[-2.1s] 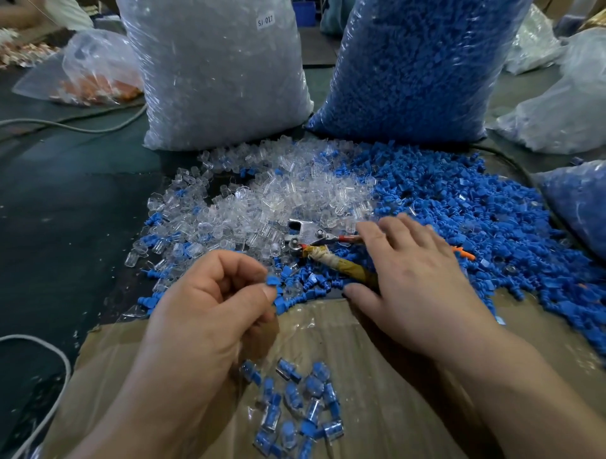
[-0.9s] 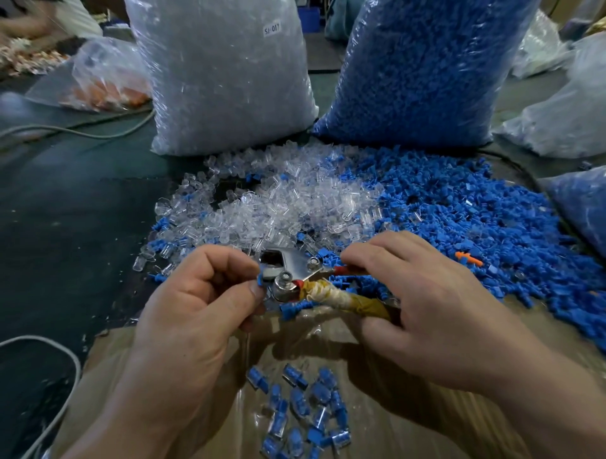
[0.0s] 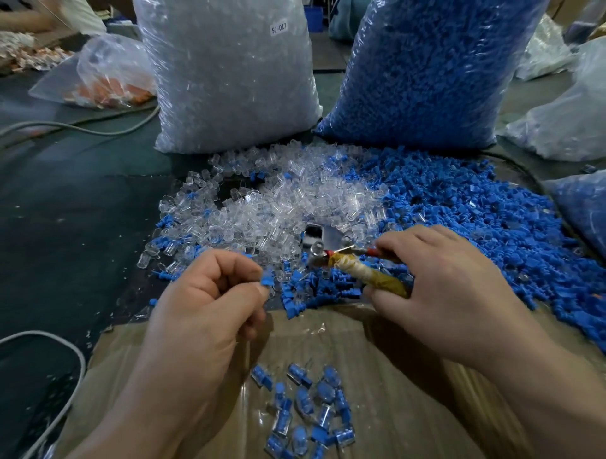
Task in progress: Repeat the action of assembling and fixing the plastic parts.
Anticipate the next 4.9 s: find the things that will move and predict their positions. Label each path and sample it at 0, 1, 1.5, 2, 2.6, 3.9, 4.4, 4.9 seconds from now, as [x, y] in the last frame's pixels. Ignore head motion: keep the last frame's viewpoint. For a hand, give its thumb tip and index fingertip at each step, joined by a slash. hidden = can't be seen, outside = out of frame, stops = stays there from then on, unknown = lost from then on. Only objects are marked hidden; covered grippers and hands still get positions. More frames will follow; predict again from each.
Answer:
blue and clear plastic part: [267, 280] [296, 299] [312, 314] [321, 305] hidden [275, 370] stops
blue and clear plastic part: hidden hidden hidden hidden hidden [275, 294] [286, 296] [297, 298]
left hand: [263, 295]/[264, 283] [290, 284]/[289, 312] [313, 290]/[304, 318] [331, 303]/[322, 301] [299, 310]/[295, 273] [295, 302]/[292, 278] [281, 304]/[282, 290] [290, 301]/[295, 289]
right hand: [359, 291]/[367, 252] [306, 303]/[307, 302] [312, 305]/[327, 338] [329, 313]/[344, 343] [327, 337]/[362, 349] [313, 301]/[311, 304] [319, 290]/[326, 301] [305, 302]/[299, 293]

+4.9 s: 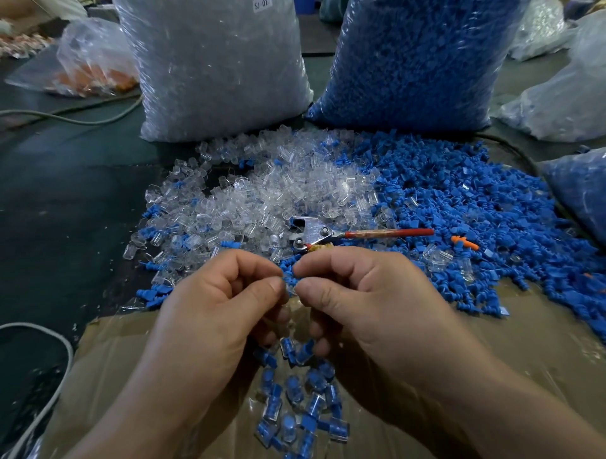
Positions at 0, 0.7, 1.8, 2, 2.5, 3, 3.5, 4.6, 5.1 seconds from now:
pliers with red and yellow taped handles: [335, 237] [335, 237] [344, 215] [329, 268] [329, 274] [345, 253] [339, 238] stops
blue and clear plastic part: [287, 284] [287, 286] [265, 262] [262, 259] [263, 261] [260, 271] [289, 290] hidden hidden
left hand: [279, 286]/[285, 275] [295, 304]/[292, 275] [263, 277]/[261, 255] [260, 276]/[261, 258] [260, 284]/[265, 260] [257, 280]/[258, 266] [288, 286]/[291, 270] [305, 336]/[301, 333] [300, 301]/[298, 285]
right hand: [295, 287]/[289, 279] [297, 289]/[283, 282] [354, 248]/[355, 226] [348, 297]/[339, 254] [330, 301]/[323, 256] [342, 276]/[353, 228] [292, 293]/[307, 291] [309, 304]/[346, 280] [299, 288]/[312, 292]

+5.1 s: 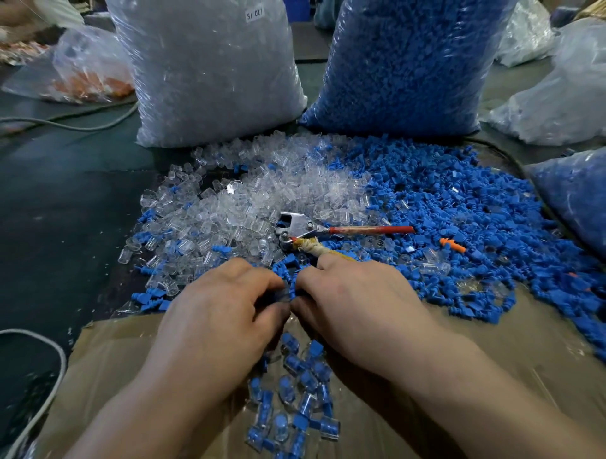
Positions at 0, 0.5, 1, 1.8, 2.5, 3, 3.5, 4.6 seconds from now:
pliers with red and yellow taped handles: [324, 238] [324, 238] [324, 238] [324, 238] [321, 243] [328, 233] [310, 251] [333, 237]
blue and clear plastic part: hidden [271, 272] [281, 277] [285, 285] [272, 276] [267, 272] [248, 254] [259, 277]
left hand: [291, 301]/[290, 286] [278, 287]/[267, 269] [302, 303]/[279, 275] [293, 311]/[287, 275] [270, 292]/[266, 271] [269, 285]/[267, 269] [244, 270]/[244, 248] [256, 285]/[259, 275]
right hand: [291, 289]/[303, 292] [303, 262]/[309, 268] [299, 265]/[295, 277] [295, 287]/[277, 269] [331, 270]/[346, 213] [346, 260]/[355, 203] [340, 286]/[328, 229] [344, 265]/[360, 220]

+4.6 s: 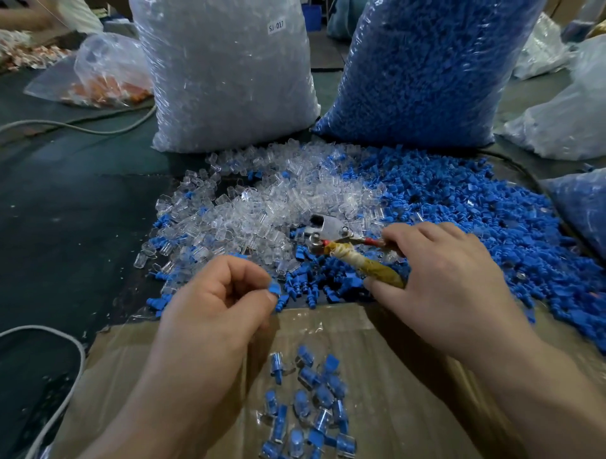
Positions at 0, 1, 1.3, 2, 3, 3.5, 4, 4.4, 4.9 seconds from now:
pliers with red and yellow taped handles: [350, 251] [344, 253] [344, 253] [344, 253] [344, 253] [344, 253] [344, 253] [344, 253] [338, 255]
blue and clear plastic part: [274, 289] [299, 302] [323, 319] [283, 378] stops
blue and clear plastic part: hidden hidden hidden hidden hidden [281, 280] [300, 289] [300, 292] [295, 289]
left hand: [271, 297]/[275, 288] [293, 287]/[284, 313] [323, 320]/[320, 306] [298, 308]/[285, 277] [291, 302]/[291, 301] [283, 285]/[275, 268] [296, 299]/[302, 284] [305, 317]/[306, 288] [304, 299]/[296, 277]
right hand: [359, 279]/[376, 233] [303, 307]/[317, 322] [319, 314]/[338, 348] [307, 310]/[327, 306] [314, 286]/[315, 284] [309, 289]/[315, 275] [308, 289]/[296, 284] [311, 292]/[296, 284] [341, 277]/[356, 215]

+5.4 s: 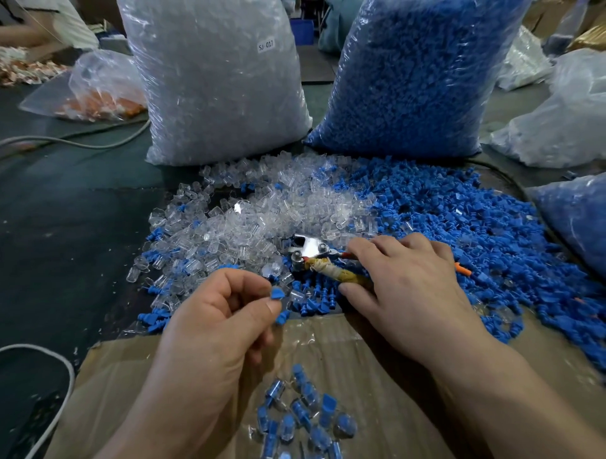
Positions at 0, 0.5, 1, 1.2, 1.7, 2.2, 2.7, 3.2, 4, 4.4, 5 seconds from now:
pliers with red and yellow taped handles: [333, 264] [318, 291] [322, 303] [320, 305] [342, 274] [336, 271] stops
blue and clear plastic part: [276, 294] [257, 287] [261, 296] [257, 296] [281, 310] [304, 312] [312, 336] hidden hidden hidden hidden
left hand: [277, 313]/[278, 296] [259, 296]/[257, 282] [257, 311]/[260, 290] [258, 310]/[260, 291] [274, 311]/[281, 298] [303, 305]/[306, 302] [314, 340]/[314, 323] [299, 366]/[298, 348] [286, 319]/[284, 305] [292, 322]/[296, 321] [285, 314]/[290, 295]
right hand: [337, 278]/[345, 243] [333, 317]/[328, 267] [327, 340]/[314, 276] [316, 339]/[318, 294] [340, 297]/[352, 247] [306, 313]/[321, 324] [318, 339]/[332, 375] [280, 323]/[288, 288] [285, 323]/[304, 327] [287, 341]/[312, 336] [294, 306]/[285, 292]

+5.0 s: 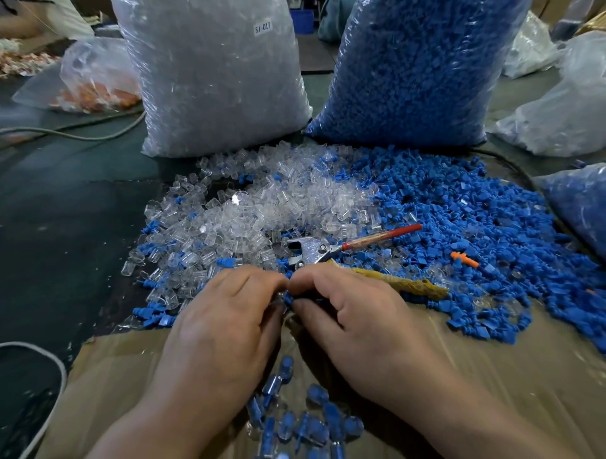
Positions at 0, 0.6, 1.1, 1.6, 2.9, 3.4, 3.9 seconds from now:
pliers with red and yellow taped handles: [337, 256] [337, 256] [337, 256] [337, 256] [333, 266] [334, 270] [325, 279]
blue and clear plastic part: hidden [262, 295] [275, 288] [287, 293] [281, 305] [274, 291] [260, 283]
left hand: [282, 307]/[288, 287] [285, 309]/[261, 276] [276, 306]/[269, 288] [282, 313]/[282, 287] [282, 317]/[284, 293] [274, 314]/[273, 285] [252, 303]/[255, 280]
right hand: [290, 299]/[281, 285] [309, 280]/[309, 273] [307, 286]/[302, 277] [303, 299]/[287, 284] [337, 286]/[352, 213] [341, 289]/[351, 242] [347, 304]/[338, 261]

